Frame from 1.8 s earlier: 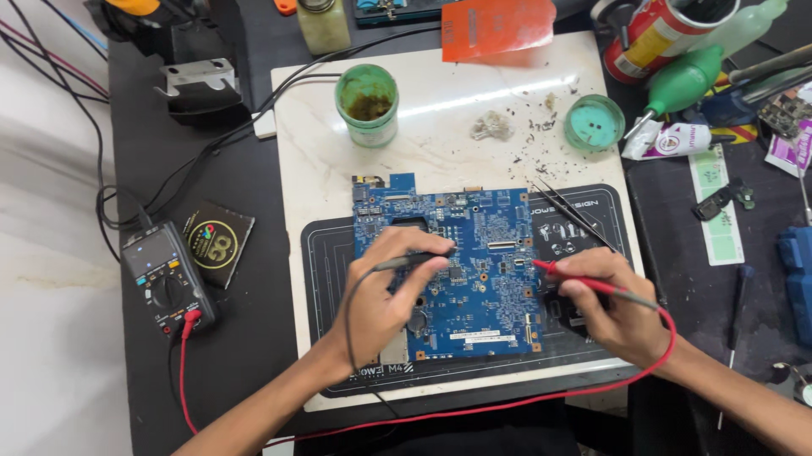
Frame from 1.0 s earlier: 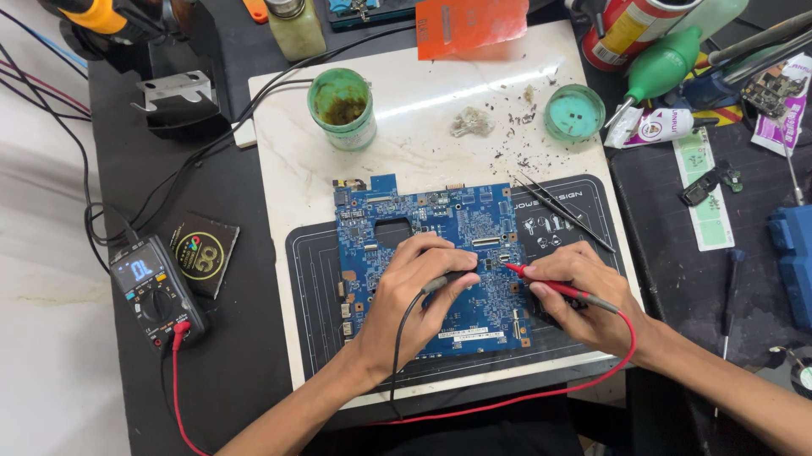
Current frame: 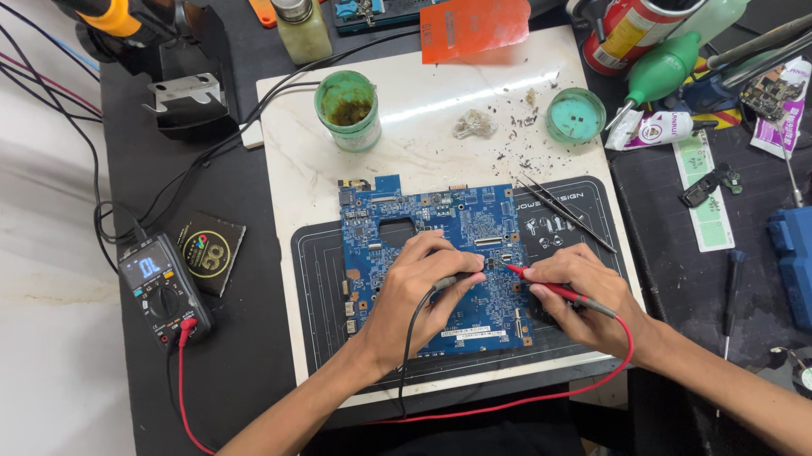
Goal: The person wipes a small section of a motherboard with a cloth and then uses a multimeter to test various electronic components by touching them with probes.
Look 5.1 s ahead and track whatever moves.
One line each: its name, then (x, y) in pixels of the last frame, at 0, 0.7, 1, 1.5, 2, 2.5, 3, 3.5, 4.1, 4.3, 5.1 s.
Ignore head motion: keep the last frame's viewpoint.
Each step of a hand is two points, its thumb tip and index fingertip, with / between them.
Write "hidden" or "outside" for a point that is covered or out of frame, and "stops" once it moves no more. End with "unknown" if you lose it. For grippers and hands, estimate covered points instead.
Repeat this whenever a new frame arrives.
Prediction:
red multimeter probe with lead: (558, 289) (561, 296) (559, 304) (558, 304) (559, 305) (559, 305) (556, 305) (566, 309) (472, 208) (468, 209) (462, 210)
black multimeter probe with lead: (454, 279) (455, 276) (455, 276) (455, 276) (457, 277) (456, 277) (456, 281) (449, 279) (352, 209) stops
left hand: (479, 282)/(480, 269) (479, 284)/(478, 268) (480, 282)/(478, 268) (478, 283)/(476, 271) (479, 285)/(481, 270) (481, 286)/(480, 272) (480, 286)/(479, 274) (472, 284)/(472, 272) (380, 207)/(378, 197) stops
right hand: (534, 294)/(532, 276) (534, 299)/(535, 285) (530, 303)/(530, 288) (531, 303)/(529, 288) (530, 302)/(529, 290) (530, 304)/(529, 290) (528, 306)/(529, 290) (535, 296)/(535, 285) (452, 213)/(447, 199) (449, 217)/(441, 202) (446, 223)/(435, 207)

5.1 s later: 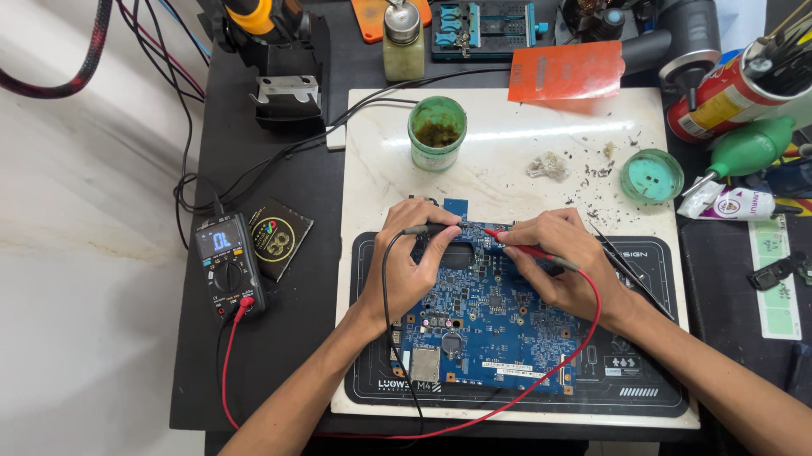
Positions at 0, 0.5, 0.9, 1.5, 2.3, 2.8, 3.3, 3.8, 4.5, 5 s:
red multimeter probe with lead: (530, 250) (529, 250) (529, 251) (530, 251) (534, 247) (534, 247) (534, 249) (535, 248) (533, 226) (564, 217)
black multimeter probe with lead: (430, 228) (430, 229) (430, 228) (432, 234) (435, 233) (438, 236) (439, 236) (439, 237) (396, 213) (368, 194)
left hand: (456, 231)/(453, 224) (457, 233)/(455, 225) (457, 233)/(456, 224) (458, 236)/(458, 228) (460, 239)/(461, 227) (464, 242)/(464, 228) (463, 243)/(464, 227) (464, 244)/(464, 230) (425, 210)/(427, 202) (384, 189)/(389, 183)
right hand: (511, 258)/(505, 242) (511, 258)/(506, 242) (510, 259)/(504, 242) (510, 259)/(504, 242) (517, 251)/(512, 238) (515, 252)/(511, 238) (514, 254)/(509, 239) (516, 254)/(511, 238) (515, 241)/(510, 231) (540, 236)/(543, 232)

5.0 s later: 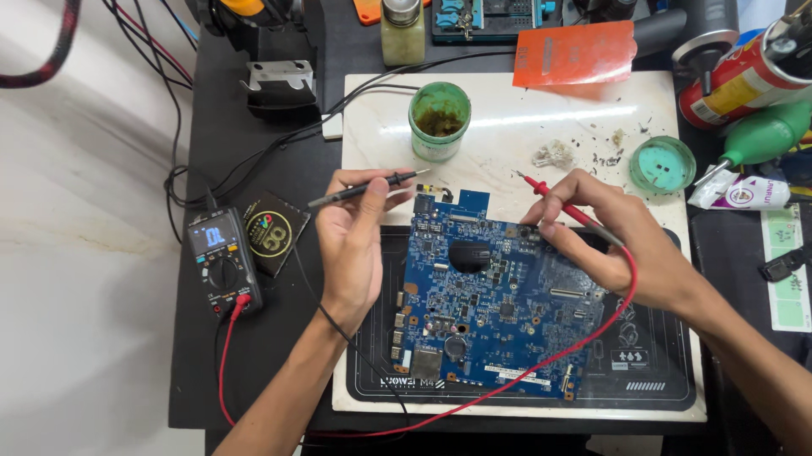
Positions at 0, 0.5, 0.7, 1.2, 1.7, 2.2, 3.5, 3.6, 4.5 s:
blue laptop motherboard: (495, 301) (493, 298) (493, 301) (500, 318) (501, 319) (503, 315) (543, 398) (543, 401) (543, 407)
red multimeter probe with lead: (574, 212) (587, 223) (587, 226) (599, 224) (597, 238) (602, 231) (647, 292) (647, 295) (653, 300)
black multimeter probe with lead: (363, 189) (376, 202) (380, 210) (376, 242) (376, 253) (377, 248) (333, 302) (331, 305) (333, 311)
left hand: (380, 184)/(385, 176) (403, 194)/(404, 187) (405, 203)/(412, 195) (409, 230)/(413, 225) (411, 242)/(412, 237) (412, 237)/(413, 232) (407, 298)/(378, 279) (407, 302)/(377, 283) (411, 309)/(378, 296)
right hand: (547, 232)/(550, 227) (562, 246)/(564, 238) (562, 251)/(567, 241) (572, 250)/(581, 237) (575, 252)/(573, 257) (579, 251)/(576, 250) (664, 346)/(666, 342) (667, 353)/(669, 347) (679, 367)/(669, 353)

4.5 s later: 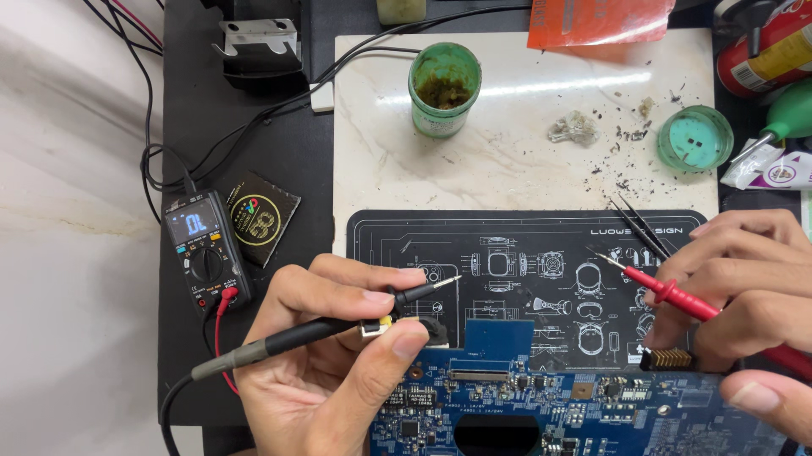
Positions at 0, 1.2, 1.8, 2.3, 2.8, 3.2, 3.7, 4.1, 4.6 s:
blue laptop motherboard: (558, 415) (498, 312) (484, 288) (494, 279) (500, 288) stops
red multimeter probe with lead: (693, 304) (632, 211) (678, 197) (662, 256) (655, 267) (658, 267) (564, 343) (530, 351) (528, 354)
black multimeter probe with lead: (320, 328) (367, 201) (376, 171) (405, 185) (394, 180) (354, 237) (384, 300) (401, 308) (399, 306)
left hand: (412, 323)/(372, 309) (427, 197)/(415, 184) (428, 175)/(416, 164) (438, 165)/(441, 154) (438, 159)/(436, 145) (400, 230)/(415, 216) (424, 305)/(421, 296) (431, 321)/(427, 313) (432, 320)/(429, 313)
right hand: (722, 386)/(707, 364) (591, 213)/(598, 215) (665, 195)/(661, 171) (644, 253)/(641, 235) (633, 262)/(624, 250) (642, 256)/(664, 232) (525, 343)/(522, 323) (499, 348)/(500, 336) (495, 351)/(496, 340)

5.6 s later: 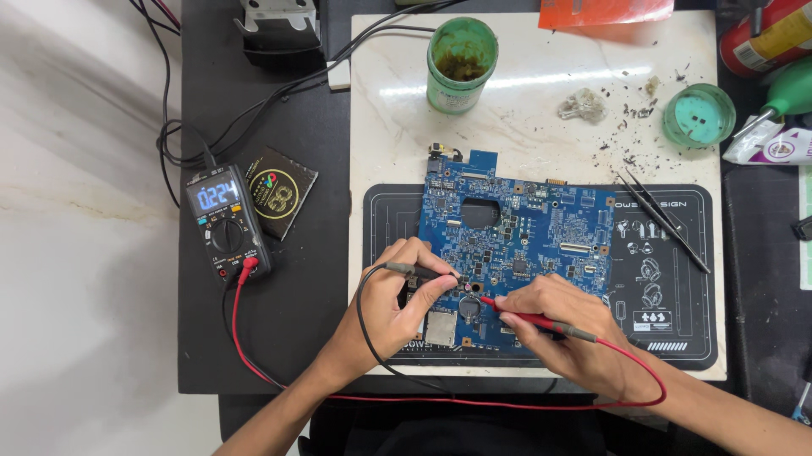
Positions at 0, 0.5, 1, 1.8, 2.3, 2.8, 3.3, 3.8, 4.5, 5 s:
red multimeter probe with lead: (538, 319) (539, 321) (530, 321) (528, 320) (526, 323) (527, 323) (529, 324) (535, 335) (417, 299) (423, 209)
black multimeter probe with lead: (417, 270) (414, 265) (412, 264) (418, 265) (416, 265) (412, 261) (414, 262) (413, 260) (397, 284) (423, 199)
left hand: (450, 282)/(446, 279) (449, 278)/(442, 278) (446, 276)/(441, 274) (445, 276)/(438, 276) (446, 277)/(436, 278) (445, 272)/(438, 275) (445, 272)/(437, 277) (446, 271)/(436, 271) (429, 334)/(429, 320) (408, 398)/(470, 422)
right hand: (506, 321)/(508, 310) (506, 320)/(506, 308) (501, 327)/(497, 307) (501, 327)/(496, 306) (500, 329)/(494, 309) (498, 330)/(494, 310) (501, 330)/(496, 310) (509, 347)/(498, 319) (409, 319)/(392, 266) (430, 229)/(437, 203)

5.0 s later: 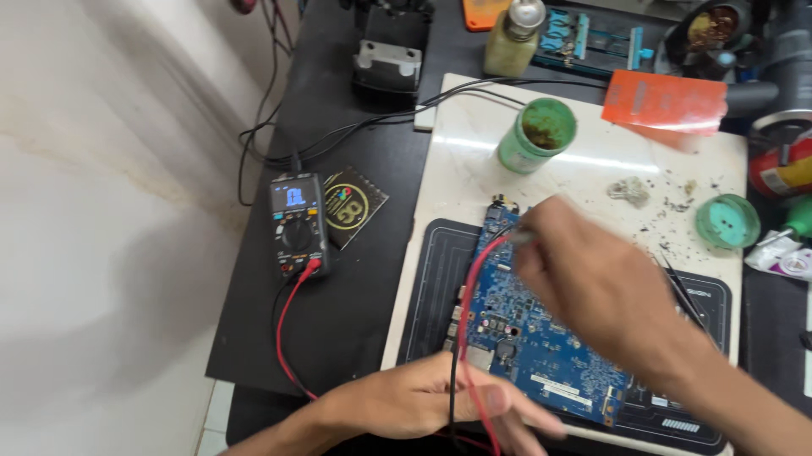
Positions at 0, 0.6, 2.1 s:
red multimeter probe with lead: (525, 236) (467, 230) (410, 285)
black multimeter probe with lead: (521, 228) (456, 208) hidden
left hand: (500, 397)/(542, 436) (184, 204)/(196, 190) (480, 219)/(480, 198)
right hand: (521, 255)/(535, 234) (458, 247)/(436, 218) (606, 274)/(603, 245)

